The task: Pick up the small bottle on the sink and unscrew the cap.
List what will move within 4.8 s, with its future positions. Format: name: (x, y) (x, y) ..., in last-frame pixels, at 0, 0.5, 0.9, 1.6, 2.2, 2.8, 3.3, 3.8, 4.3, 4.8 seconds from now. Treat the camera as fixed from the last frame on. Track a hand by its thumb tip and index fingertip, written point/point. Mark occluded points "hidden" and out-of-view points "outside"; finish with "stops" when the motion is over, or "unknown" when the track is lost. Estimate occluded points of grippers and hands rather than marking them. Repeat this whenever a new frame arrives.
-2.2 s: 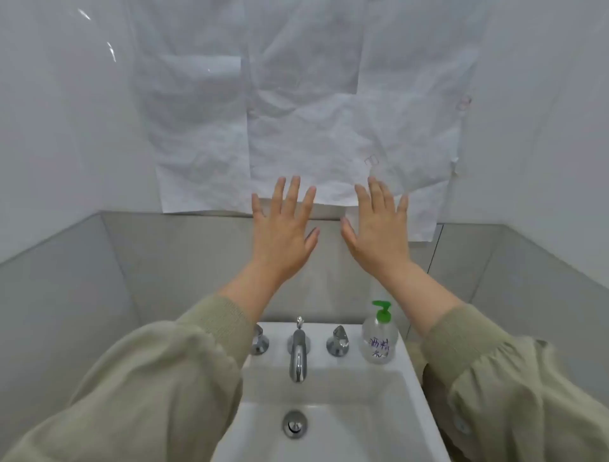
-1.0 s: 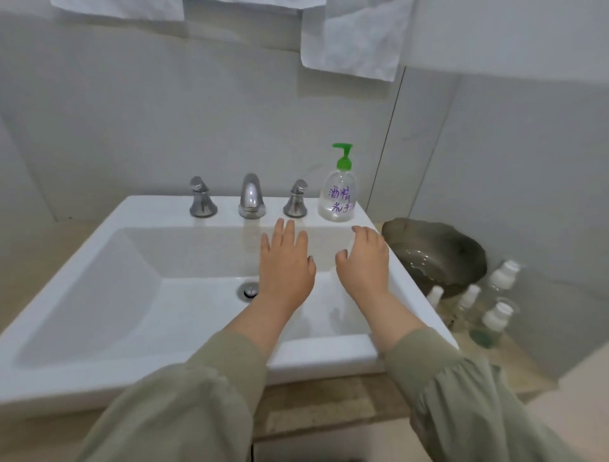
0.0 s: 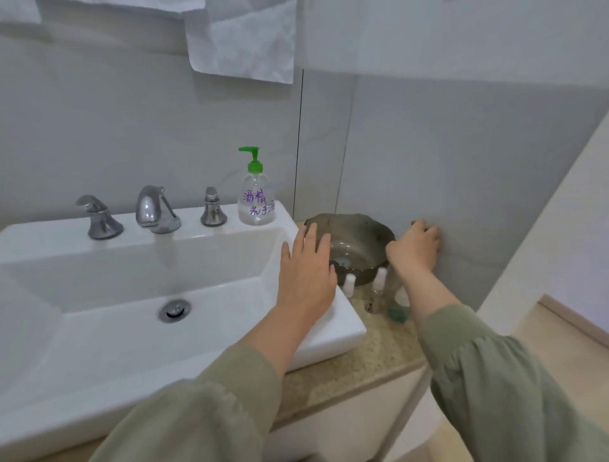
small clear plastic bottle: hidden hidden (278, 248) (197, 283) (202, 291) (203, 281) (202, 281) stops
white spray cap with clear cover: hidden hidden (316, 216) (223, 261) (228, 258) (226, 244) (225, 244) (225, 249) (227, 254) (231, 256)
left hand: (330, 258)/(325, 227) (317, 266)/(313, 236) (255, 281)/(245, 246) (212, 288)/(200, 273) (224, 291)/(211, 295) (224, 278)/(215, 285) (222, 279)/(212, 286) (219, 284)/(208, 286) (213, 283)/(201, 275) (216, 289)/(205, 275)
right hand: (399, 246)/(415, 227) (409, 203)/(412, 178) (314, 212)/(323, 192) (218, 251)/(223, 258) (217, 259)/(223, 260) (224, 253)/(232, 241) (224, 248)/(225, 241) (224, 248)/(224, 242) (216, 247)/(222, 242) (223, 266)/(235, 243)

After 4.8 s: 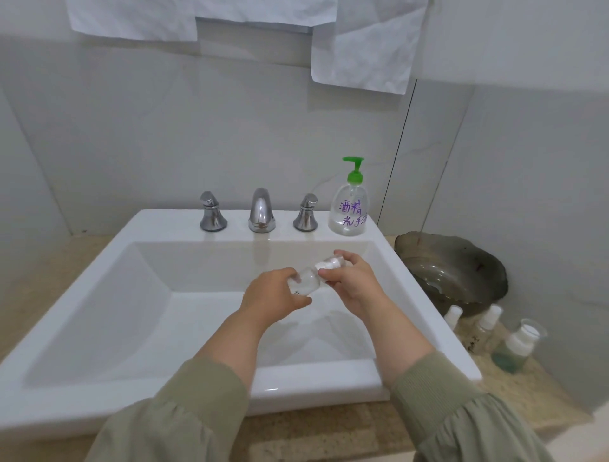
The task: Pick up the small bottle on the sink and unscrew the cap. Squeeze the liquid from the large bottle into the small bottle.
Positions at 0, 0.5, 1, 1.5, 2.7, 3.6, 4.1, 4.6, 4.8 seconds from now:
small clear plastic bottle: (297, 286) (292, 288) (279, 286) (263, 262) (281, 260) (277, 272) (282, 274) (286, 267) (287, 268)
white spray cap with clear cover: (329, 266) (331, 252) (344, 271) (321, 248) (285, 217) stops
large clear bottle with green pump: (349, 208) (349, 208) (349, 208) (349, 208) (349, 208) (321, 308) stops
left hand: (310, 296)/(300, 280) (306, 265)/(313, 299) (295, 278)/(281, 285) (276, 260)/(258, 258) (288, 260)/(272, 253) (286, 277)/(272, 269) (289, 277)/(282, 261) (295, 270)/(291, 253) (297, 270)/(293, 253)
right hand: (319, 274)/(330, 252) (328, 263)/(331, 236) (342, 249)/(334, 270) (311, 249)/(319, 247) (349, 190)/(372, 183) (311, 278)/(321, 278) (321, 245)/(319, 261) (314, 248)/(321, 273) (309, 249)/(319, 278)

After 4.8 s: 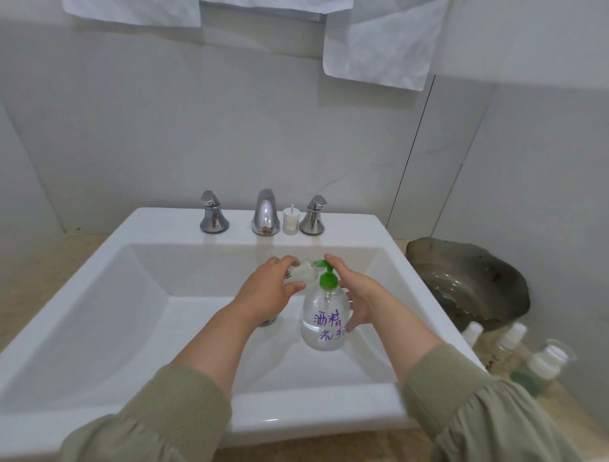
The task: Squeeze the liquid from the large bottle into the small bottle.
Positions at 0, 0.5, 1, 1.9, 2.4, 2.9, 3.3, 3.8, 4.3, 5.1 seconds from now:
left hand: (303, 278)/(299, 259) (303, 283)/(297, 264) (301, 283)/(295, 263) (302, 293)/(294, 270) (303, 289)/(290, 273) (302, 291)/(290, 274) (304, 286)/(293, 272) (304, 293)/(291, 277) (303, 288)/(292, 275) (299, 293)/(291, 276)
right hand: (316, 256)/(325, 285) (322, 259)/(329, 281) (323, 262)/(333, 282) (318, 261)/(333, 281) (323, 251)/(322, 274) (321, 263)/(329, 282) (318, 249)/(314, 273) (316, 261)/(324, 282) stops

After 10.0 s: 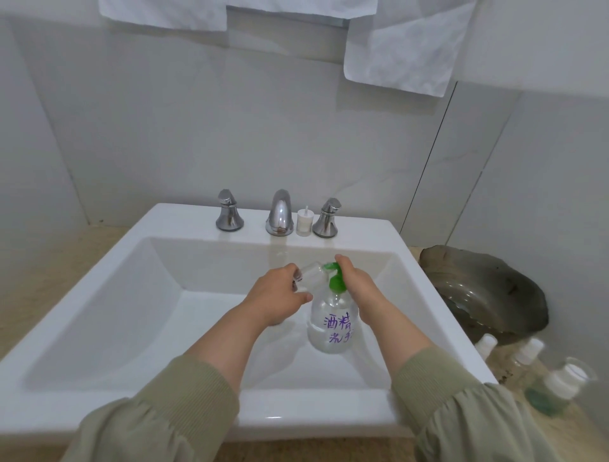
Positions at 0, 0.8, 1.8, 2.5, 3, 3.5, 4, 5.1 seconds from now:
large clear bottle with green pump: (333, 321) (334, 320) (332, 320) (333, 319) (327, 309) stops
left hand: (312, 291)/(302, 278) (314, 302)/(301, 286) (314, 298)/(298, 285) (310, 295)/(301, 277) (309, 287)/(298, 271) (308, 285)/(299, 265) stops
right hand: (337, 255)/(332, 275) (335, 262)/(340, 282) (332, 260)/(334, 280) (338, 272)/(335, 268) (336, 268)/(330, 262) (334, 245)/(330, 265) (326, 250)/(328, 276) (326, 251)/(325, 277)

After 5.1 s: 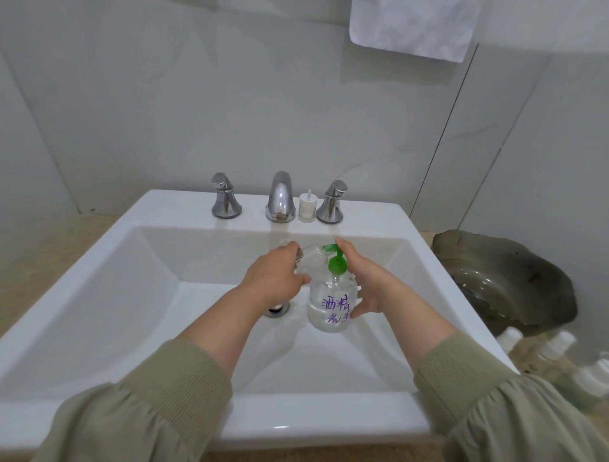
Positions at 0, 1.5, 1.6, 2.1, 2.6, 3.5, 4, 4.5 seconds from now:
right hand: (332, 239)/(330, 267) (330, 244)/(341, 267) (331, 245)/(342, 266) (333, 238)/(335, 262) (333, 243)/(343, 265) (334, 242)/(342, 267) (338, 236)/(335, 258) (333, 241)/(342, 264)

